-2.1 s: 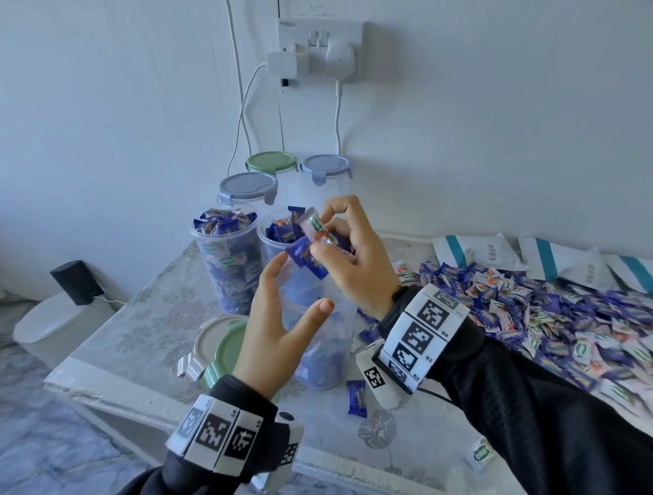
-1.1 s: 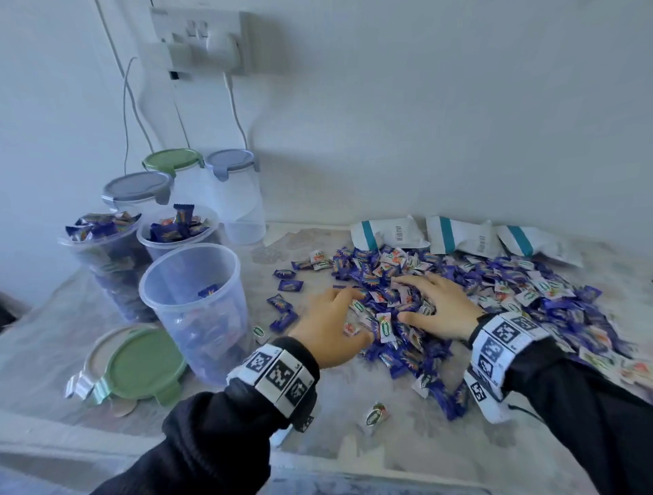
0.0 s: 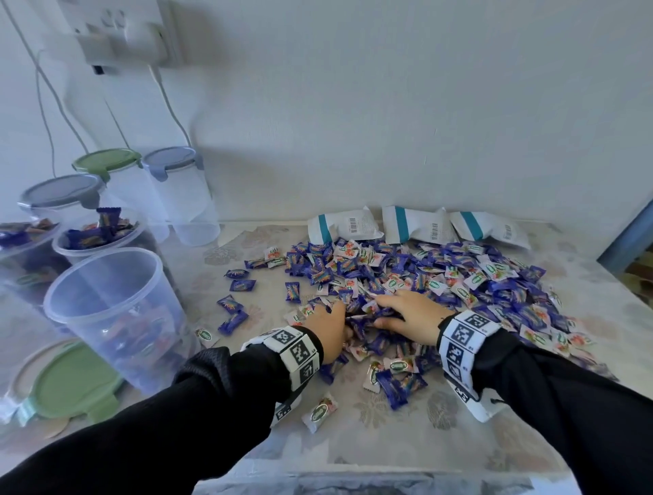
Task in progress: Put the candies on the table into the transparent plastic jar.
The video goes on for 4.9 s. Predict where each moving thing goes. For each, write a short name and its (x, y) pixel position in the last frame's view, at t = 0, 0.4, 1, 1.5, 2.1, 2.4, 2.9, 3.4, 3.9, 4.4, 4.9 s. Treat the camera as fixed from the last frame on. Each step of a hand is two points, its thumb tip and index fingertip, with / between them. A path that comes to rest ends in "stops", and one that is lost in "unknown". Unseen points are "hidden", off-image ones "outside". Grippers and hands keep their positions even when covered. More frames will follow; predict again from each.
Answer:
handful of wrapped candies: (344, 316) (311, 246) (113, 197) (109, 271) (99, 304) hidden hidden hidden hidden hidden hidden
handful of wrapped candies: (380, 311) (376, 284) (301, 261) (206, 211) (103, 242) hidden hidden hidden hidden hidden hidden
handful of wrapped candies: hidden hidden hidden hidden hidden hidden hidden hidden (339, 319) (310, 266) (125, 207)
handful of wrapped candies: hidden hidden hidden hidden hidden hidden hidden hidden (371, 337) (366, 292) (318, 270)
left hand: (340, 330)/(338, 311) (312, 261)/(305, 266) (122, 218)/(113, 213) (77, 275)/(111, 264) (106, 314)/(66, 254) (105, 312)/(69, 250) (286, 309)/(287, 266) (358, 373)/(355, 303) (329, 340)/(337, 319) (318, 269)/(316, 275) (122, 198)/(127, 205)
right hand: (372, 322)/(375, 314) (361, 288)/(366, 287) (285, 268)/(289, 263) (187, 218)/(190, 222) (52, 278)/(69, 251) (60, 251)/(43, 261) (325, 298)/(323, 278) (371, 352)/(369, 299) (364, 358)/(369, 318) (353, 293)/(355, 292) (305, 274)/(310, 270)

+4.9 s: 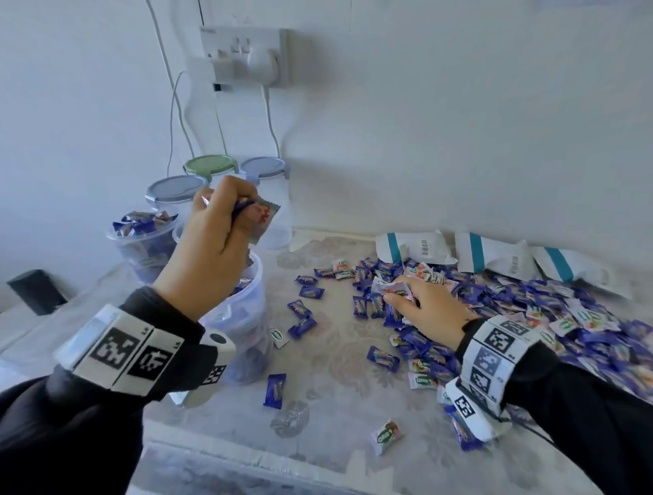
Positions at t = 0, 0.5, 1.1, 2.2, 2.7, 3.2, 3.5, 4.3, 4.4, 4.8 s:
handful of wrapped candies: (255, 213) (225, 272) (212, 285) hidden hidden hidden hidden hidden hidden hidden
handful of wrapped candies: (396, 290) (327, 244) (227, 232) hidden hidden hidden hidden hidden hidden hidden
handful of wrapped candies: hidden hidden hidden hidden hidden (404, 327) (398, 302) (229, 252) (223, 263) (202, 272)
handful of wrapped candies: hidden hidden hidden hidden hidden (434, 336) (439, 315) (368, 252) (349, 243) (247, 217)
left hand: (253, 205)/(258, 212) (230, 269)/(236, 273) (216, 303)/(189, 247) (399, 313)/(390, 283) (405, 323)/(405, 297) (407, 345)/(402, 316) (400, 310)/(390, 298) (240, 259)/(222, 254) (234, 276)/(223, 269) (212, 292)/(201, 238)
right hand: (383, 293)/(386, 288) (315, 244)/(307, 242) (187, 249)/(202, 232) (425, 299)/(416, 268) (422, 346)/(411, 307) (428, 363)/(423, 323) (428, 327)/(430, 301) (346, 259)/(349, 250) (328, 252)/(333, 246) (221, 236)/(227, 230)

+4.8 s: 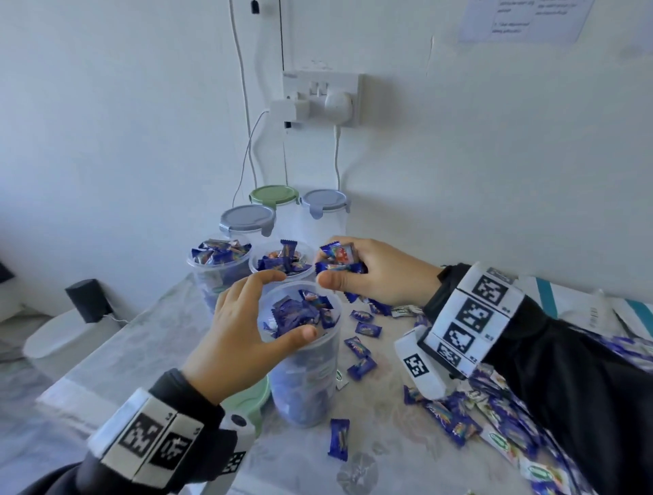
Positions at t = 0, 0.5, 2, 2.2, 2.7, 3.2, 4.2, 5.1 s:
clear plastic jar (third): (302, 357) (302, 357) (281, 351) (306, 337) (346, 214) (319, 223) (308, 236) (300, 235)
handful of wrapped candies: (340, 258) (305, 252) hidden hidden hidden hidden hidden hidden
left hand: (315, 337)/(289, 275) (302, 356)/(281, 276) (270, 352)/(283, 286) (288, 345)/(299, 272) (332, 219)/(334, 165) (301, 216)/(305, 187) (290, 241)/(286, 215) (263, 228)/(243, 210)
right hand: (313, 275)/(319, 269) (266, 247)/(273, 253) (288, 354)/(308, 285) (312, 347)/(330, 269) (352, 210)/(364, 155) (321, 221)/(329, 184) (306, 243)/(310, 208) (317, 231)/(315, 206)

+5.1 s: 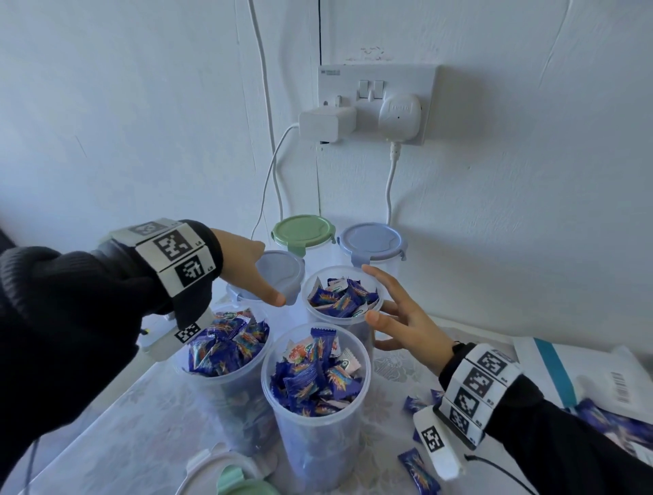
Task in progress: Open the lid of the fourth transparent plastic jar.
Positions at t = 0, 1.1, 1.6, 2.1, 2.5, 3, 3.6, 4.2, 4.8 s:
clear plastic jar (fourth): (273, 311) (278, 335) hidden outside outside outside outside stops
grey-blue clip lid: (271, 274) (328, 247) hidden outside outside outside outside outside outside
left hand: (287, 295)/(262, 260) (335, 377)/(319, 128) unknown
right hand: (367, 313)/(362, 265) (375, 290)/(408, 152) unknown

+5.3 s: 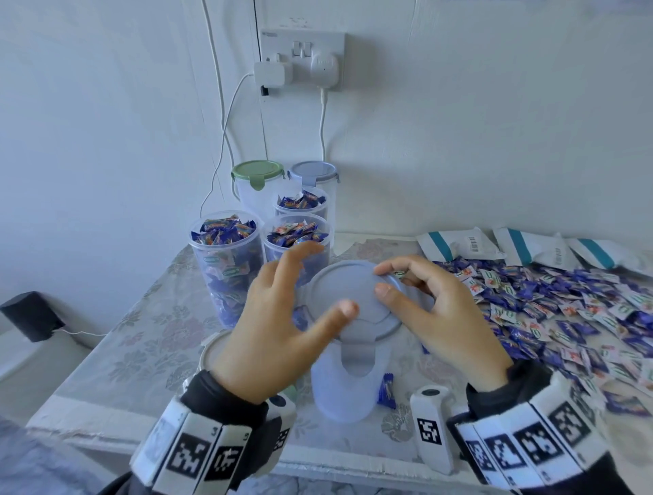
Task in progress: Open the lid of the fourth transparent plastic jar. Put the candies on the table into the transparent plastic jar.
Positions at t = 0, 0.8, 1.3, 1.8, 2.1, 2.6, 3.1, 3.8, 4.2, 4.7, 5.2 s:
clear plastic jar (fourth): (351, 355) (349, 344) (349, 344) (352, 342) (330, 333) (316, 326) stops
grey-blue clip lid: (354, 301) (236, 360) (252, 358) (222, 353) stops
pile of blue and white candies: (546, 311) (546, 311) (546, 311) (546, 311) (546, 311) (546, 311) (546, 311) (640, 337) (606, 339) (555, 329) (603, 340)
left hand: (358, 312)/(325, 247) (259, 388)/(223, 342) (287, 388)/(246, 342) (323, 371)/(294, 299) (327, 370)/(285, 288) (333, 362)/(285, 316) (445, 385)/(385, 343) (574, 407)/(525, 360) (471, 333)/(426, 305) (457, 333)/(416, 309) (589, 403)/(529, 346)
right hand: (374, 285)/(375, 275) (394, 317)/(385, 283) (395, 327)/(388, 283) (392, 344)/(394, 285) (363, 324)/(368, 273) (440, 338)/(431, 298) outside (644, 393)/(618, 352) outside (627, 334)/(623, 315) (646, 386)/(610, 343)

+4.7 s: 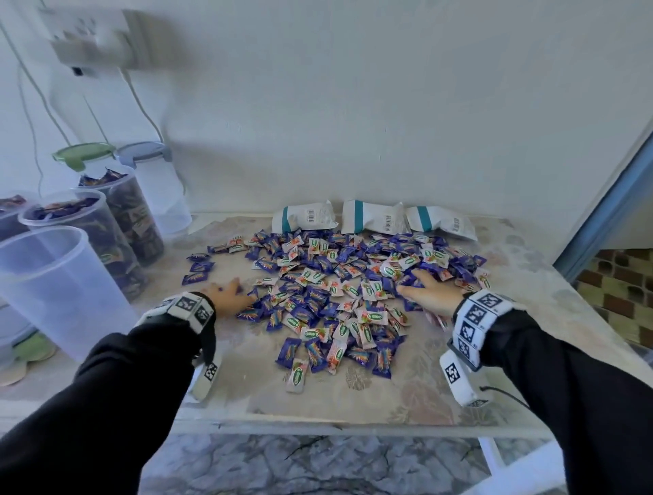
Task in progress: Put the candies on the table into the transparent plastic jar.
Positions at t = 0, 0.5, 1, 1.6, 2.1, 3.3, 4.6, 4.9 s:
handful of wrapped candies: hidden hidden hidden hidden (304, 339) (258, 320) outside hidden
handful of wrapped candies: hidden hidden hidden hidden (364, 342) (372, 321) (148, 245) (42, 204)
left hand: (255, 295)/(232, 277) (321, 343)/(298, 301) (330, 364)/(283, 297) (322, 350)/(310, 311) (333, 349)/(322, 331) (266, 321)/(261, 312) (6, 249)/(30, 205) outside
right hand: (393, 285)/(410, 270) (357, 323)/(356, 291) (445, 338)/(469, 312) (341, 377)/(359, 308) (335, 360)/(343, 317) (360, 315)/(367, 317) (134, 236)/(143, 238) (21, 193)/(34, 194)

